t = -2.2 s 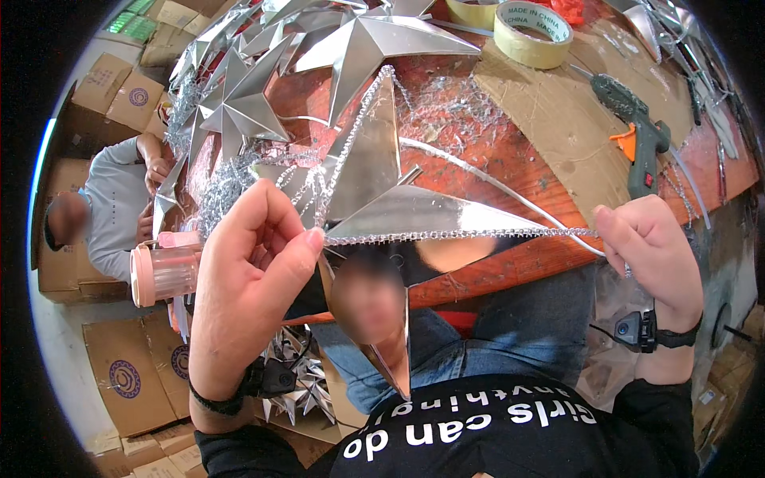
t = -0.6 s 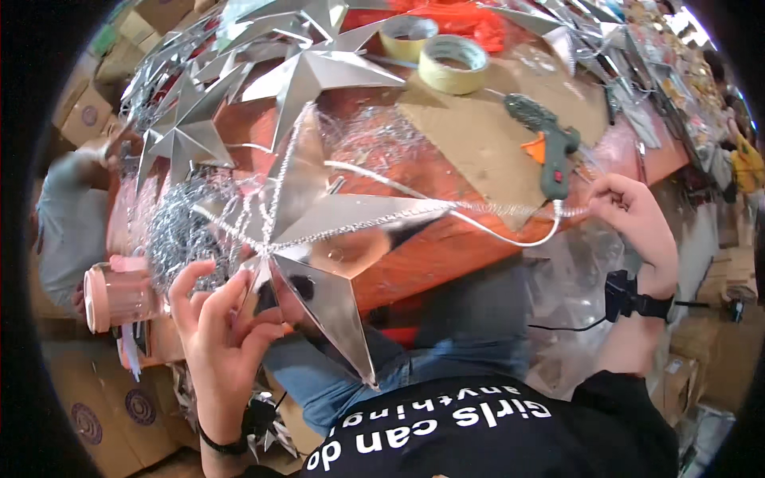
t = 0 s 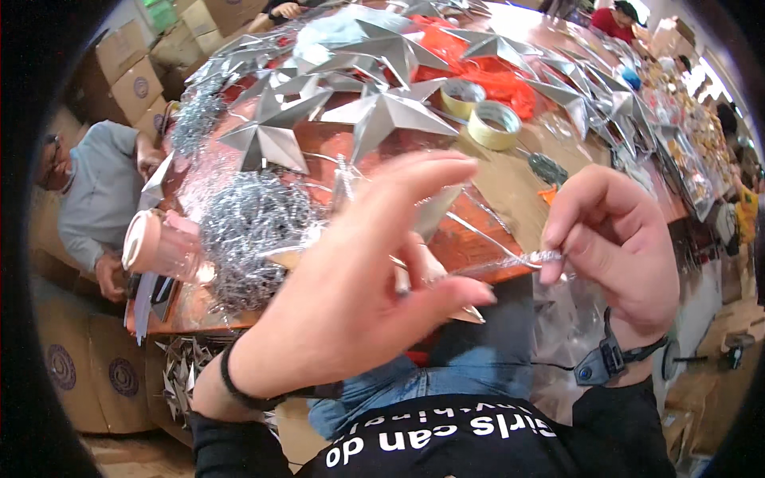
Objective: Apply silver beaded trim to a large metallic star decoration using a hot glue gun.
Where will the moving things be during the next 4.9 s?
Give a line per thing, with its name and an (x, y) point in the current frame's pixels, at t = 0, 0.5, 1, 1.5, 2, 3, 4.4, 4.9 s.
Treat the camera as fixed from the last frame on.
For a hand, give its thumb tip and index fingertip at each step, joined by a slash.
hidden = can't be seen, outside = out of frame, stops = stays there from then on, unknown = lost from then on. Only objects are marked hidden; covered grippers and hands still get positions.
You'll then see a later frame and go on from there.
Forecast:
large shiny silver star: (359, 227) (359, 227) (359, 227) (359, 227) (359, 227) (377, 229) (378, 239) (373, 240)
silver beaded trim strand: (538, 258) (506, 268) (427, 292) (452, 284) (428, 305) (423, 289) (419, 291) (417, 292)
silver beaded trim strand: (321, 226) (319, 250) hidden hidden hidden hidden hidden hidden
left hand: (457, 298)/(447, 176) (467, 285)/(482, 226) (406, 287)/(409, 277) (383, 285)/(375, 278) (356, 270)/(351, 272) (350, 243)/(345, 222) (354, 238)/(345, 228) (355, 236)/(345, 230)
right hand: (580, 230)/(564, 218) (514, 226)/(507, 217) (511, 285)/(515, 280) (518, 277)/(516, 276) (507, 324)/(513, 320) (486, 340)/(497, 322) (499, 339)/(504, 346) (492, 342)/(500, 349)

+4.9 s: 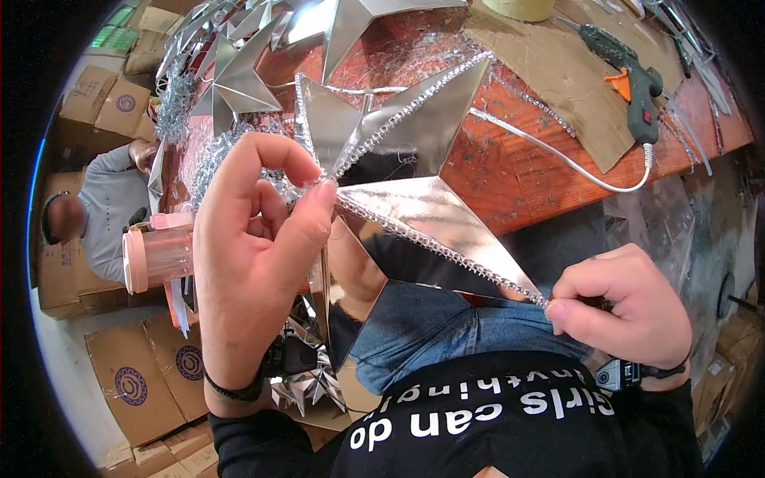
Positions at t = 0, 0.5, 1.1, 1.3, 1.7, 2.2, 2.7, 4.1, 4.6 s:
large shiny silver star: (344, 189) (338, 191) (335, 198) (334, 187) (342, 184) (343, 182) (395, 145) (377, 181) (375, 182)
silver beaded trim strand: (409, 108) (410, 110) (378, 116) (349, 100) (343, 100) (344, 100) (397, 71) (374, 104) (369, 106)
silver beaded trim strand: (440, 247) (444, 242) (451, 211) (441, 170) (442, 158) (398, 165) (448, 124) (400, 178) (436, 176)
silver beaded trim strand: hidden hidden (304, 240) (305, 249) (315, 247) (307, 250) (366, 228) (330, 252) (328, 257)
dark green hot glue gun: (632, 75) (632, 75) (627, 65) (640, 59) (649, 56) hidden (702, 64) (375, 233) (439, 324)
left hand: (321, 188)/(306, 182) (243, 150)/(250, 154) (385, 345)/(381, 346) (405, 340)/(405, 342) (395, 374)/(373, 372) (230, 350)/(229, 333) (262, 297)/(244, 290) (225, 290)/(237, 272) (226, 288)/(237, 271)
right hand: (555, 316)/(566, 323) (561, 311)/(565, 304) (627, 98)/(654, 111) (653, 85)/(660, 90) (686, 100)/(665, 82) unknown

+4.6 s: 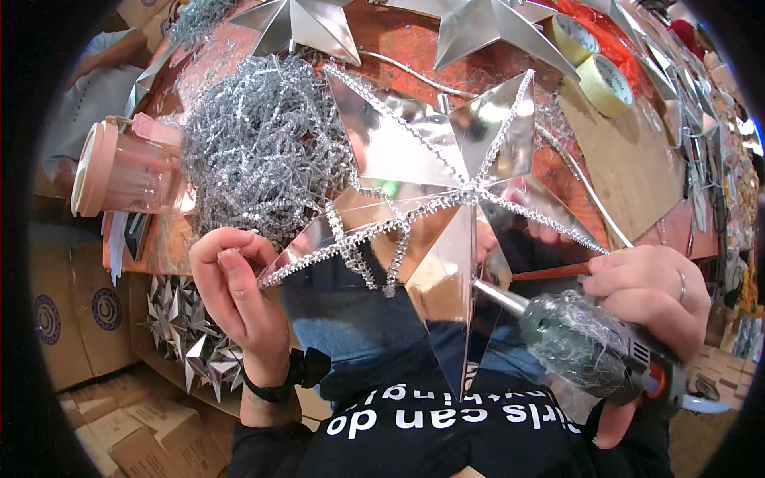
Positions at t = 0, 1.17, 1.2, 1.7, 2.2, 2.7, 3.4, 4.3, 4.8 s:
large shiny silver star: (466, 195) (466, 174) (466, 174) (466, 174) (466, 174) (464, 167) (461, 174) stops
silver beaded trim strand: (504, 125) (498, 101) stops
silver beaded trim strand: (544, 220) (562, 178) stops
silver beaded trim strand: (368, 251) (361, 237) (361, 237) (361, 237) (361, 222) (322, 367) (738, 264) (738, 280) (743, 251)
dark green hot glue gun: (598, 347) (577, 427) (593, 416) (643, 182) (658, 195) stops
left hand: (220, 251)/(237, 231) (177, 266)/(204, 274) (178, 269)/(205, 279) (315, 281)/(287, 265) (370, 288)/(383, 279) (298, 439)/(245, 414) unknown
right hand: (574, 441)/(621, 304) (616, 413)/(600, 378) (629, 412)/(604, 373) (661, 198)/(649, 214) (585, 309)/(575, 312) (596, 297)/(536, 244) unknown

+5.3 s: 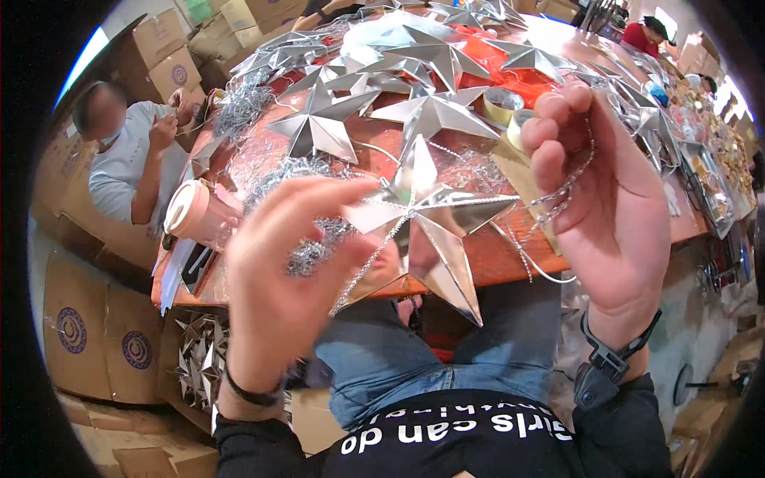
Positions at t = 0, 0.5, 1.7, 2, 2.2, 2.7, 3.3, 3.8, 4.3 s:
silver beaded trim strand: (574, 179) (504, 213) (474, 257) (474, 254) (458, 274) (454, 276) (445, 273) (443, 271) (451, 271)
left hand: (362, 237)/(357, 194) (398, 223)/(403, 220) (388, 205)/(383, 206) (398, 212)/(390, 212) (408, 217)/(396, 214) (404, 212)/(392, 206) (402, 214)/(388, 202) (415, 212)/(397, 203) (346, 134)/(355, 134)
right hand: (612, 105)/(573, 92) (571, 180)/(530, 195) (512, 326)/(519, 292) (534, 295)/(547, 296) (513, 358)/(524, 346) (506, 371)/(513, 360) (493, 362)/(505, 366) (489, 349)/(499, 359) (501, 351)/(501, 342)

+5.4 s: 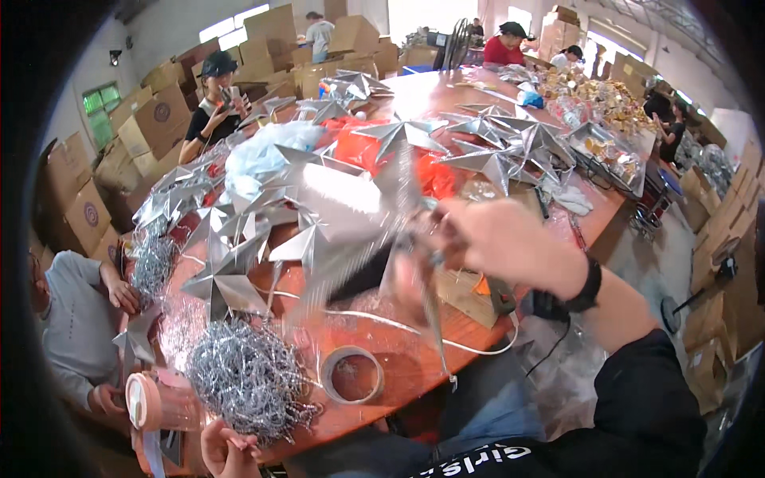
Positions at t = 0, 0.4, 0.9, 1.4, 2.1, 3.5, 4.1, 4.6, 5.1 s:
large shiny silver star: (394, 233) (490, 129) (482, 131) stops
left hand: (228, 436)/(219, 430) (221, 447)/(200, 433) (379, 426)/(339, 414) (427, 424)/(408, 419) (445, 438)/(433, 430) (339, 396)/(451, 384) (319, 403)/(427, 368) (302, 391)/(422, 360) (288, 399)/(417, 369)
right hand: (454, 255)/(456, 231) (499, 164)/(519, 169) (423, 417)/(402, 393) (457, 423)/(445, 412) (460, 440)/(464, 436) (474, 340)/(467, 342) (436, 378)/(430, 370) (444, 367)/(441, 352) (468, 331)/(461, 326)

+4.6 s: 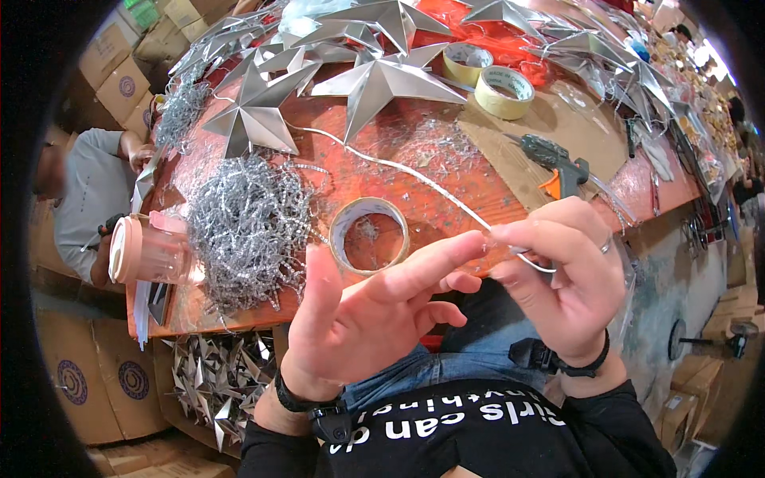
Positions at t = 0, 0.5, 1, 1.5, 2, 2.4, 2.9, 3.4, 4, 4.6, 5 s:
left hand: (293, 238)/(472, 240) (271, 247)/(465, 249) (248, 285)/(445, 224) (247, 326)/(444, 232) (290, 287)/(275, 275) (251, 315)/(213, 288) (227, 379)/(189, 353) (240, 386)/(199, 357) (238, 372)/(212, 349) (239, 314)/(232, 294) (313, 324)/(283, 274)
right hand: (499, 259)/(505, 235) (550, 221)/(542, 210) (509, 267)/(508, 253) (585, 208)/(575, 209) (609, 343)/(612, 338) (551, 228)/(554, 219) (567, 263)/(570, 257) (555, 253)/(559, 249) (541, 239)/(544, 238) (598, 253)/(594, 242) (701, 359)/(701, 341)

